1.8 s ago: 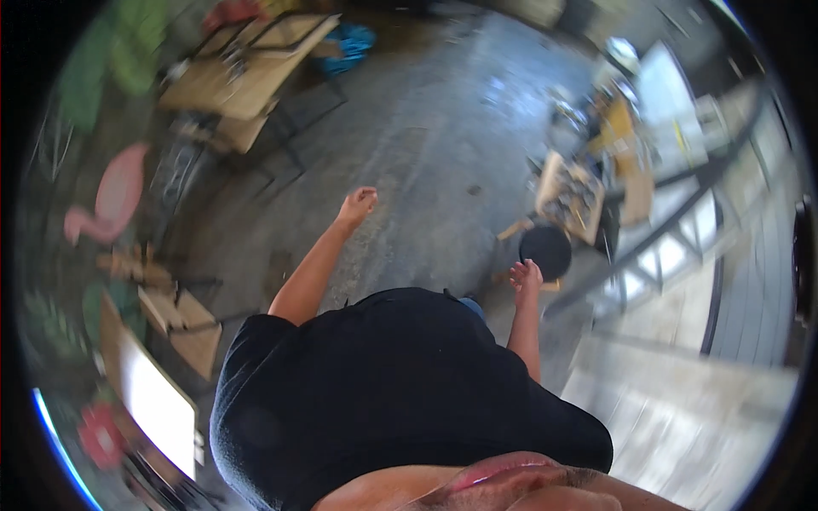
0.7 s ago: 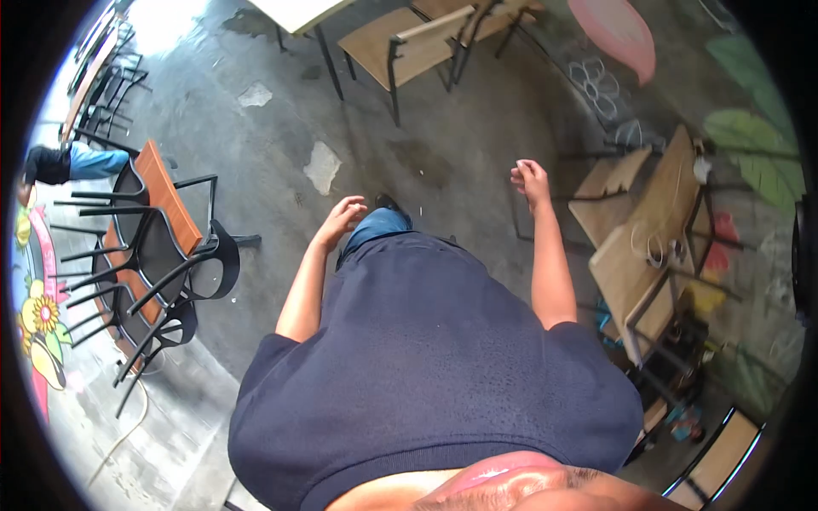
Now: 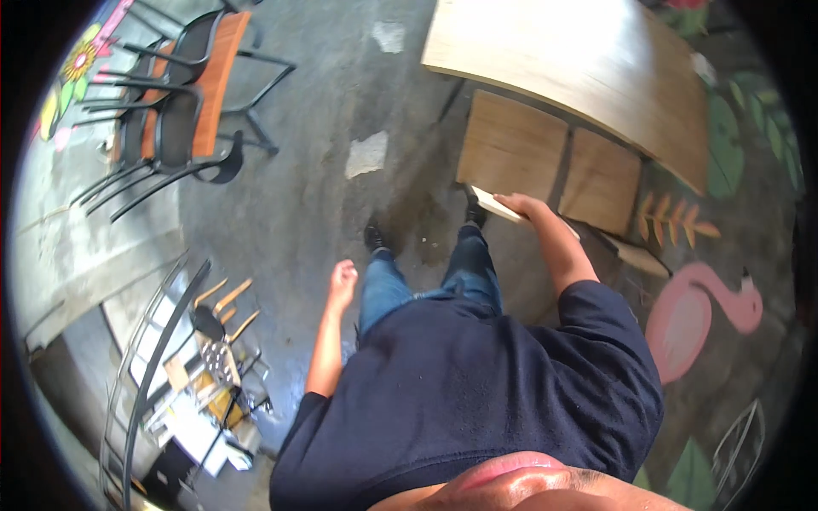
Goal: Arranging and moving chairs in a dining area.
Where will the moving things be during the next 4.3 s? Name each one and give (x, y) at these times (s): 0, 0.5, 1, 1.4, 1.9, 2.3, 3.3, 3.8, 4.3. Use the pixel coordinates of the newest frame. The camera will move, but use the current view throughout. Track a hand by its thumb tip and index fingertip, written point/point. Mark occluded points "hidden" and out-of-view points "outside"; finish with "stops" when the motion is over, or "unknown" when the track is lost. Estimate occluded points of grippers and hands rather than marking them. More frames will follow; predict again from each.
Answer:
wooden chair with black metal frame: (511, 160) (490, 168) (467, 177) (422, 238) (387, 279) (385, 293) (554, 137) (539, 65) (529, 61)
left hand: (357, 268)/(354, 258) (414, 331)/(412, 329) (401, 294)/(406, 293) (325, 324)/(321, 314) (365, 321)/(366, 324) (432, 336)/(428, 338) (341, 253)/(367, 233) (344, 47)/(360, 48) (502, 237)/(494, 223)

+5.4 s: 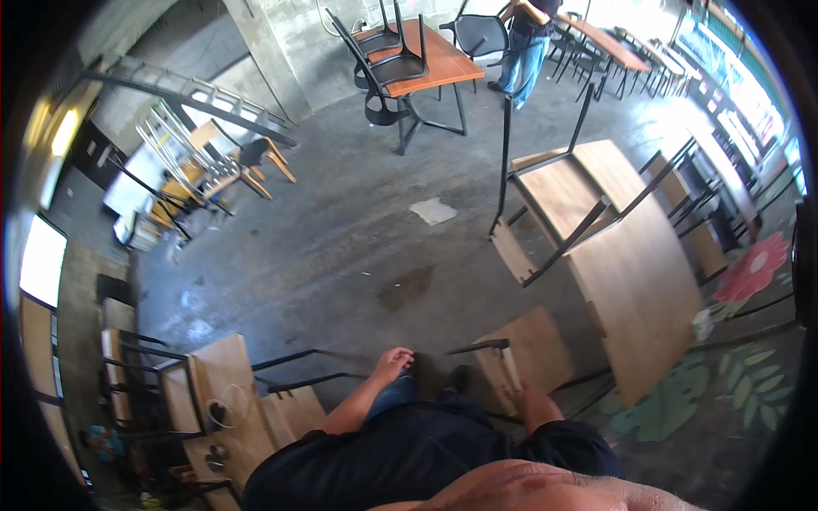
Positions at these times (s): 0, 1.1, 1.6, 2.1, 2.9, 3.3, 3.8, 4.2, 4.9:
wooden chair with black metal frame: (524, 360) (451, 336) (434, 323) (455, 349) (516, 418) (576, 397) (609, 358) (629, 327) (632, 319)
left hand: (405, 357)/(410, 355) (352, 307)/(361, 311) (429, 327)/(421, 336) (389, 358)/(397, 342) (417, 326)/(413, 332) (506, 318)/(514, 322) (592, 288)/(580, 295) (612, 244)/(600, 257) (572, 289)/(576, 273)
right hand: (532, 385)/(527, 392) (511, 410)/(520, 405) (499, 397)/(511, 386) (414, 405)/(421, 402) (461, 501)/(466, 508) outside (611, 445)/(608, 451) (628, 404)/(625, 410) (621, 397)/(618, 407)

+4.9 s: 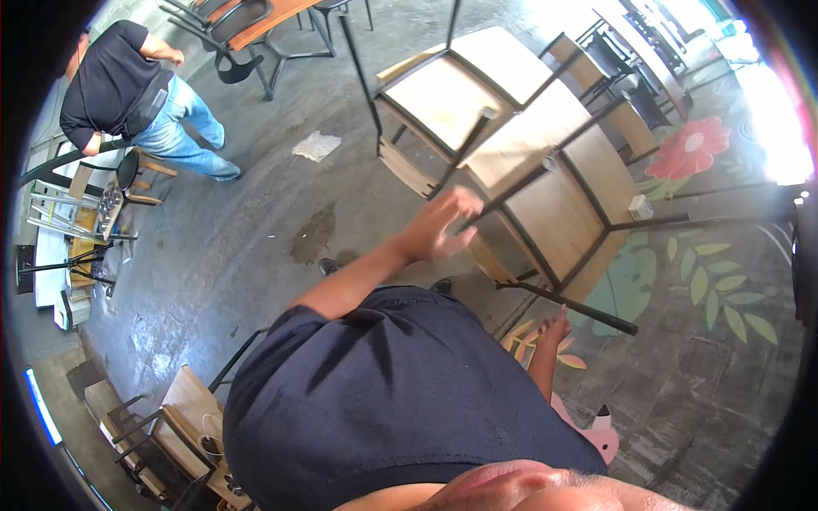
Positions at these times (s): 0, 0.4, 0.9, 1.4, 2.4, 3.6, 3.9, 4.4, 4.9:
wooden chair with black metal frame: (575, 64) (575, 64) (575, 64) (575, 64) (575, 64) (551, 78) (542, 93) (574, 69) (576, 37)
left hand: (469, 221)/(470, 204) (209, 210)/(213, 211) (233, 112)/(230, 113) (281, 30)/(276, 28) outside (606, 11)/(605, 12) (590, 34)/(589, 36) (595, 80)/(591, 79) (593, 89)/(576, 83)
right hand: (564, 305)/(562, 314) (383, 219)/(388, 217) (302, 118)/(307, 119) (321, 61)/(327, 65) outside/(455, 3) (571, 81)/(561, 86) (555, 95)/(549, 90) (566, 58)/(561, 55) (585, 4)/(584, 4)

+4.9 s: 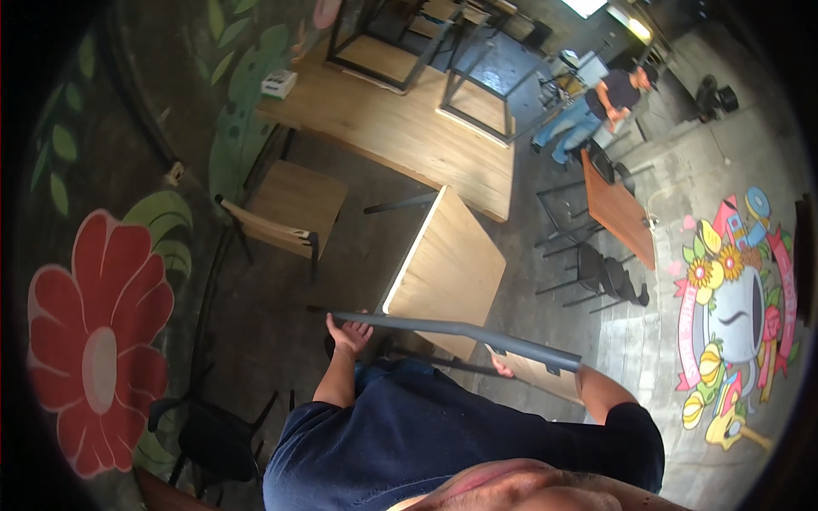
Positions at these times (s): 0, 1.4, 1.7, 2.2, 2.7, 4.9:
wooden chair with black metal frame: (447, 281) (483, 301) (471, 288) (476, 221) (473, 190) (467, 171)
left hand: (328, 314)/(356, 311) (446, 327)/(451, 325) (353, 307)/(333, 291) (355, 239)/(360, 244) (420, 158)/(424, 186) (226, 371)/(226, 367)
right hand: (501, 354)/(499, 364) (484, 339)/(481, 327) (531, 353)/(539, 351) (571, 308)/(564, 312) (569, 256)/(556, 268) (286, 232)/(294, 246)

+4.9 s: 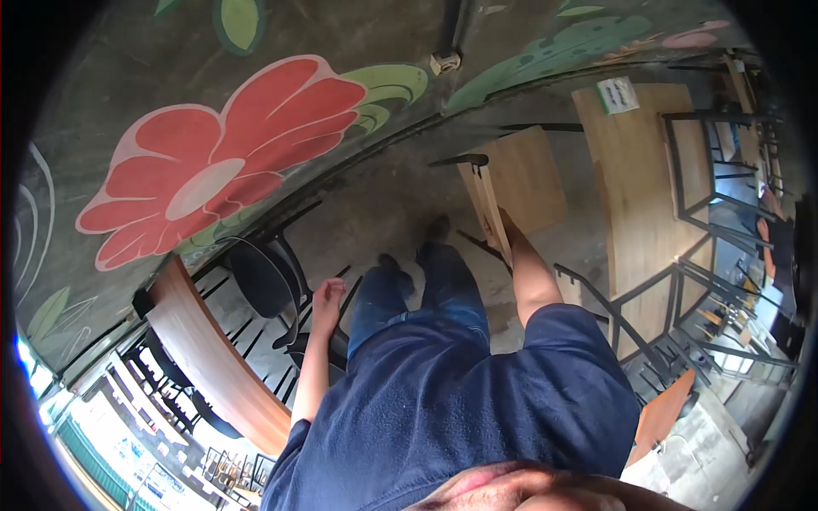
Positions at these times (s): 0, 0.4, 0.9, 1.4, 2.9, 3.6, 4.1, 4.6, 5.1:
wooden chair with black metal frame: (514, 189) (497, 243) (481, 312) (468, 308) (592, 283) (652, 204) (638, 203) hidden hidden
black plastic chair: (268, 275) (268, 275) (268, 275) (268, 275) (268, 275) (268, 275) (268, 275) (268, 275) (336, 360)
left hand: (340, 288)/(342, 282) (384, 200)/(395, 212) (425, 191)/(425, 213) (465, 357)/(460, 363) (536, 168)/(540, 168) (652, 138)/(642, 143) (600, 166)/(584, 145) (308, 396)/(310, 395) (368, 438)/(365, 433)
right hand: (490, 205)/(485, 220) (498, 297)/(483, 300) (517, 428)/(502, 405) (450, 382)/(487, 371) (563, 423)/(556, 384) (634, 338)/(623, 303) (645, 276)/(639, 276) (443, 212)/(446, 207) (346, 365)/(343, 358)

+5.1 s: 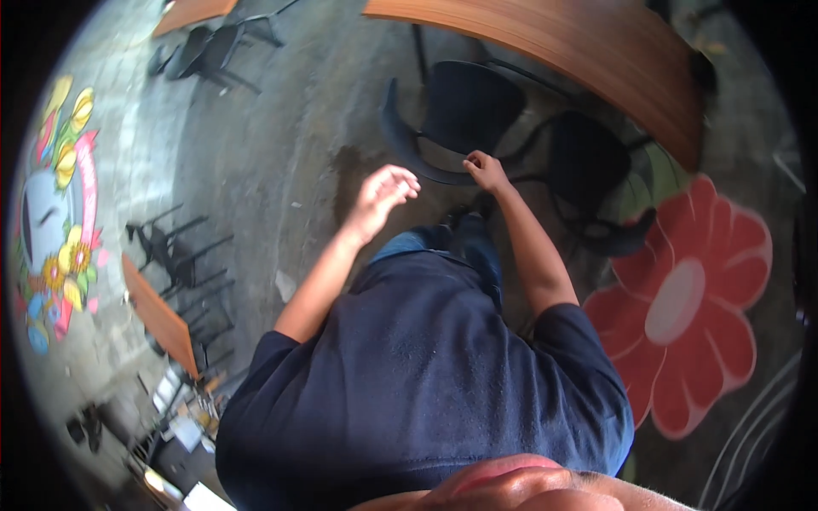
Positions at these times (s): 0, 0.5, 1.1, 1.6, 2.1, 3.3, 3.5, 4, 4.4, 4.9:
black plastic chair: (460, 115) (461, 116) (393, 109) (342, 130) (326, 106) outside (443, 10) stops
black plastic chair: (591, 172) (591, 172) (591, 172) (591, 172) (591, 172) (591, 172) (572, 167) (553, 160) (451, 186) (393, 238)
left hand: (404, 184)/(410, 180) (328, 257)/(332, 254) (271, 163)/(287, 168) (340, 118)/(338, 131) (278, 169)/(271, 162) outside (307, 44)/(309, 48) (344, 259)/(345, 262) (357, 272)/(365, 274) (322, 257)/(324, 255)
right hand: (467, 163)/(472, 161) (414, 154)/(437, 163) (396, 120)/(388, 132) (401, 159)/(418, 139) (304, 137)/(321, 146) (556, 180)/(564, 190) (542, 204)/(550, 220) (533, 165)/(530, 190) (484, 226)/(483, 234) (511, 250)/(535, 235)

